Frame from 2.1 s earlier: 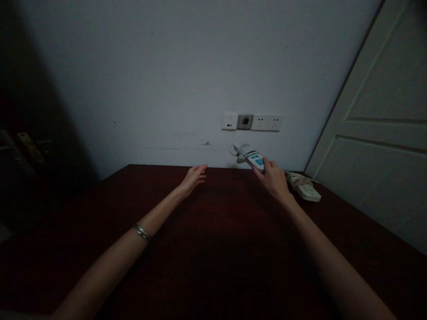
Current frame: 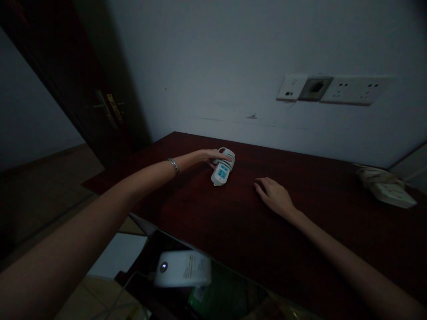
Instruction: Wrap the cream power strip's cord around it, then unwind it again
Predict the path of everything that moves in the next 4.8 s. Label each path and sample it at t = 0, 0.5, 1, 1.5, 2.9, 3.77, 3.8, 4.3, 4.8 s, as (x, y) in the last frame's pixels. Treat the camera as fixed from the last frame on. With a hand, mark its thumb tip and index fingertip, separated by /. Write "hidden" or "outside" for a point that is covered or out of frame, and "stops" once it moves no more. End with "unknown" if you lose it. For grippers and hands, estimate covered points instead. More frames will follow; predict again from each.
cream power strip with cord: (386, 188) (386, 188) (386, 188) (389, 181) (343, 155) (252, 163) (251, 165) (246, 170) (249, 172)
left hand: (230, 160)/(229, 160) (229, 163)/(227, 160) (227, 161)/(224, 159) (282, 178)/(283, 169) (293, 161)/(281, 154) (263, 151)/(260, 152) (261, 152)/(258, 154) (256, 158)/(255, 161) (254, 159)/(252, 157)
right hand: (256, 185)/(256, 182) (257, 187)/(255, 184) (269, 185)/(265, 179) (393, 185)/(414, 180) (345, 169)/(364, 164) (247, 179)/(258, 164) (246, 179)/(257, 166) (240, 182)/(253, 172) (241, 183)/(257, 172)

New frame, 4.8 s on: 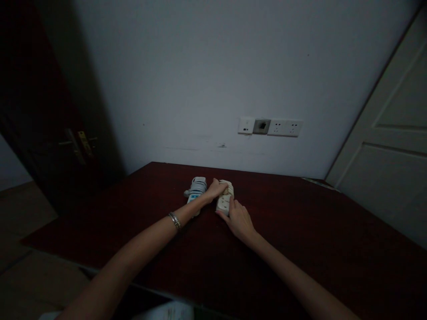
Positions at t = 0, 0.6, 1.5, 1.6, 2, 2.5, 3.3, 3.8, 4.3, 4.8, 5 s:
cream power strip with cord: (225, 197) (224, 197) (223, 196) (223, 196) (223, 196) (224, 196) (228, 194) (231, 191) (236, 189) (236, 200) (239, 209)
left hand: (227, 185)/(225, 183) (227, 183)/(222, 181) (189, 181)/(190, 182) (188, 182)/(190, 183) (189, 179)/(190, 175) (223, 194)/(221, 187) (226, 195)/(226, 186) (226, 195)/(226, 184) (222, 185)/(224, 182) (209, 175)/(218, 175) (196, 167)/(206, 165)
right hand: (218, 210)/(231, 197) (235, 201)/(236, 202) (256, 199)/(258, 204) (256, 200)/(258, 205) (255, 200)/(257, 205) (238, 197)/(236, 197) (229, 207)/(230, 195) (232, 207)/(232, 192) (244, 201)/(239, 191) (262, 214)/(242, 192) (262, 208)/(243, 195)

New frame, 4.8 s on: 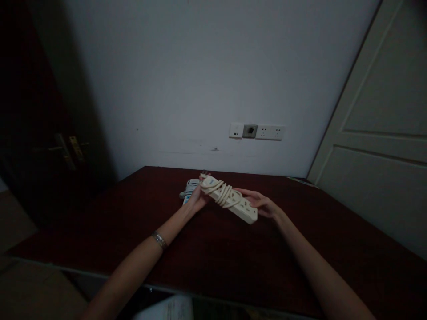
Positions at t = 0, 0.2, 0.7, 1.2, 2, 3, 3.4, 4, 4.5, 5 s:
cream power strip with cord: (229, 199) (232, 207) (244, 184) (248, 179) (237, 198) (243, 207) (257, 177) (253, 195) (280, 182) (266, 185)
left hand: (204, 176)/(212, 176) (191, 169)/(201, 167) (187, 171)/(195, 171) (216, 187)/(222, 182) (211, 154)/(210, 148) (185, 149)/(180, 143) (172, 149)/(171, 143) (145, 137)/(140, 133) (116, 131)/(108, 132) (109, 115)/(97, 116)
right hand: (252, 209)/(234, 191) (252, 204)/(235, 193) (260, 190)/(252, 182) (267, 189)/(252, 177) (258, 195)/(242, 183) (261, 195)/(253, 189) (271, 181)/(270, 179) (270, 189)/(265, 184) (293, 183)/(284, 179) (281, 183)/(280, 181)

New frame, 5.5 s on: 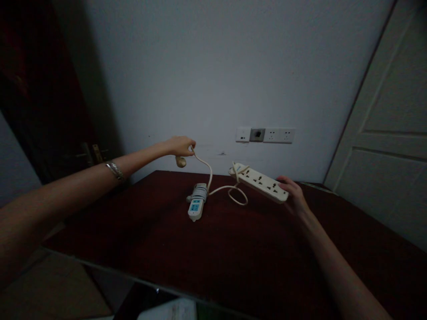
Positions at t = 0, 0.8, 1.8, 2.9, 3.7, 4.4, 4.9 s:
cream power strip with cord: (260, 182) (257, 181) (273, 208) (261, 212) (263, 215) (259, 214) (259, 214)
left hand: (194, 154)/(193, 150) (229, 179)/(219, 175) (190, 134)/(184, 133) (197, 149)/(193, 146) (197, 160)/(199, 157) (160, 177)/(159, 175) unknown
right hand: (278, 185)/(278, 180) (278, 184)/(274, 179) (286, 200)/(278, 196) (274, 206)/(273, 208) (208, 188)/(204, 190) (277, 173)/(277, 175) unknown

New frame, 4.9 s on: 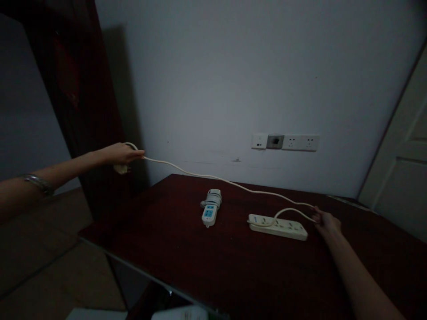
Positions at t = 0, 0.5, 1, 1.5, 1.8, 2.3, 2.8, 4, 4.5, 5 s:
cream power strip with cord: (277, 227) (277, 227) (277, 227) (280, 228) (278, 227) (275, 220) (277, 214) (273, 210) (274, 214) (273, 214)

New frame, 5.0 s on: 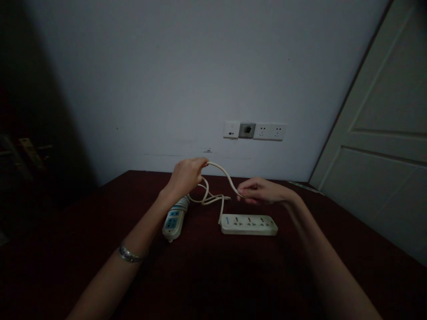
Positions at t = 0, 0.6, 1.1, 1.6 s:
left hand: (201, 168)/(209, 164) (201, 163)/(205, 167) (206, 167)/(209, 173) (226, 181)/(231, 183)
right hand: (238, 193)/(241, 203) (244, 187)/(237, 192) (243, 180)/(240, 184) (237, 174)/(235, 182)

